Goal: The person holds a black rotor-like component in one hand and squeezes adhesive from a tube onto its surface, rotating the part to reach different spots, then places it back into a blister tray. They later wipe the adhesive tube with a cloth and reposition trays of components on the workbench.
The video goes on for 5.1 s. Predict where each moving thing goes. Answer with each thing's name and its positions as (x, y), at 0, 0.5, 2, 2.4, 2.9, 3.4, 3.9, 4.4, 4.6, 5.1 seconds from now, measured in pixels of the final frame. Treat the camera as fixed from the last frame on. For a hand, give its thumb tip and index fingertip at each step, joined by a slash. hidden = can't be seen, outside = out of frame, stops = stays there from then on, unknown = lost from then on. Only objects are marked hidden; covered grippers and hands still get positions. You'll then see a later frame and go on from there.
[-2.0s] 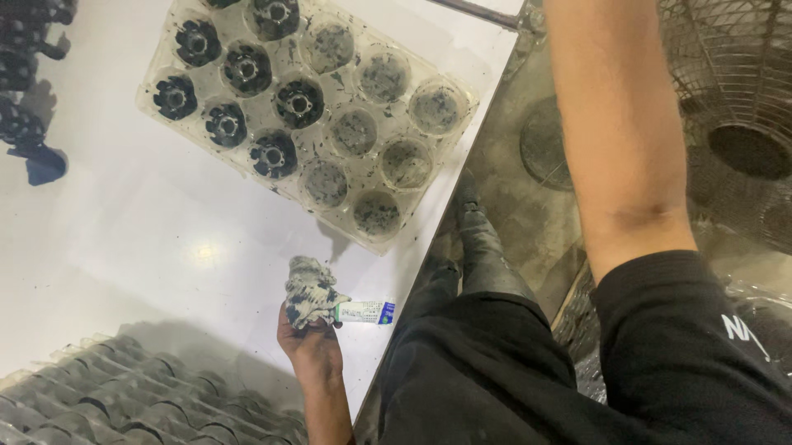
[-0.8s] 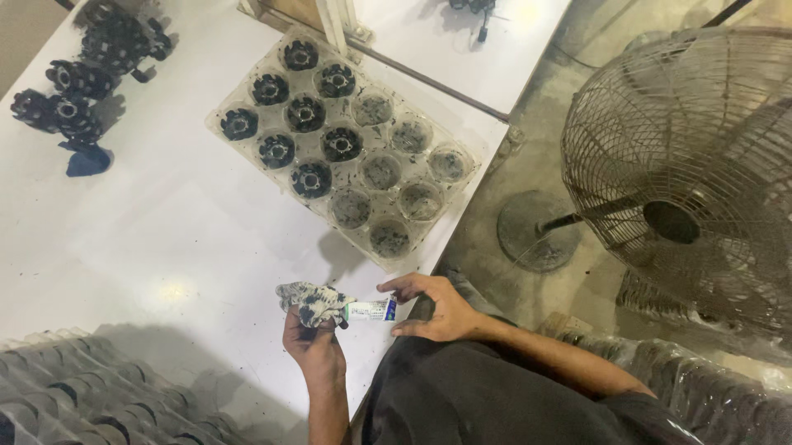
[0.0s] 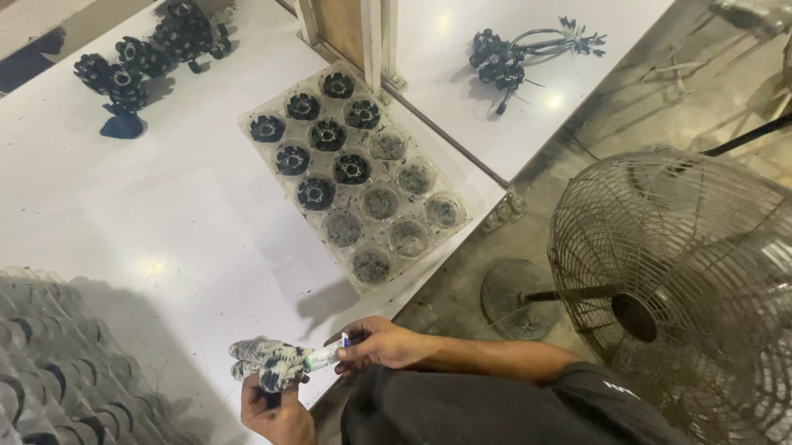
stained white cloth: (269, 362) (260, 421) outside outside outside outside outside outside outside outside
white and blue adhesive tube: (325, 355) (306, 408) outside outside outside outside outside outside outside outside
left hand: (293, 369)/(278, 375) (280, 443)/(256, 439) outside outside outside outside outside outside outside outside
right hand: (342, 352)/(330, 347) (326, 404)/(310, 400) outside outside outside outside outside outside outside outside

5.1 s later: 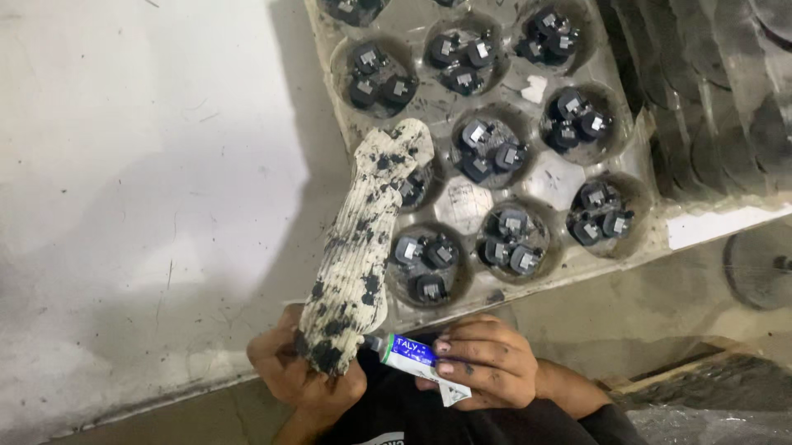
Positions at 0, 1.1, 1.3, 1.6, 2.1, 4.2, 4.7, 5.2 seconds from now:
stained white cloth: (359, 247) (329, 295) (326, 295) (216, 352) (264, 301) hidden (27, 365) hidden
white and blue adhesive tube: (418, 362) (417, 302) (417, 303) (413, 306) (321, 332) (355, 314) (360, 282) (317, 310)
left hand: (338, 334)/(323, 320) (296, 362)/(255, 353) (285, 363)/(241, 353) (184, 413)/(133, 417) (203, 344)/(170, 337) unknown
right hand: (427, 385)/(443, 360) (442, 311)/(422, 289) (441, 311)/(420, 288) (436, 315)/(416, 292) (344, 338)/(329, 326) (374, 328)/(369, 299) (381, 285)/(365, 277) (347, 308)/(336, 291)

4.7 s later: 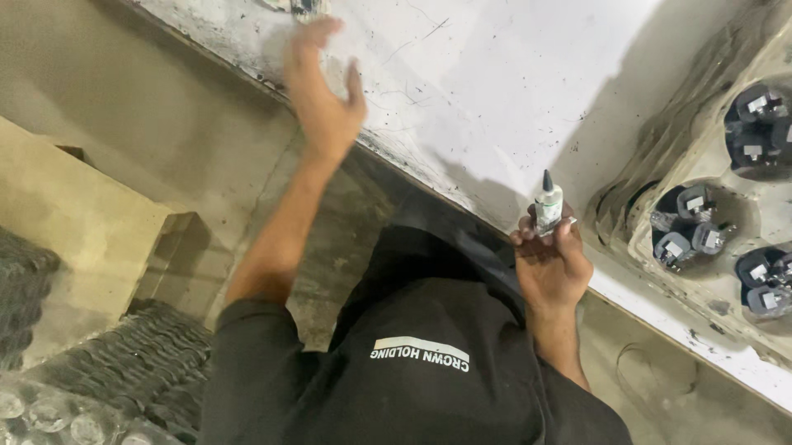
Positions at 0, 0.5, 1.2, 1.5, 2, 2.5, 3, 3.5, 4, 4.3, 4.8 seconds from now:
white and blue adhesive tube: (548, 208) (510, 194) (474, 112) (472, 129) (465, 134) (464, 134) (462, 136) (460, 135) (465, 134) (467, 134) (454, 146)
left hand: (355, 57)/(338, 24) (515, 210)/(511, 175) (489, 129)/(479, 98) (490, 136)/(473, 109) (486, 136)/(473, 113) (483, 136)/(471, 110) (480, 139)/(467, 114) (480, 141)/(465, 115) (486, 140)/(473, 114) (487, 140)/(475, 113) (473, 143)/(464, 120)
right hand: (570, 227)/(554, 208) (523, 217)/(519, 196) (487, 235)/(496, 229) (478, 203)/(498, 201) (474, 198)/(481, 185) (472, 195)/(478, 187) (488, 193)/(485, 190) (484, 194)/(484, 195) (483, 197)/(490, 196) (484, 198)/(489, 198) (499, 189)/(507, 183)

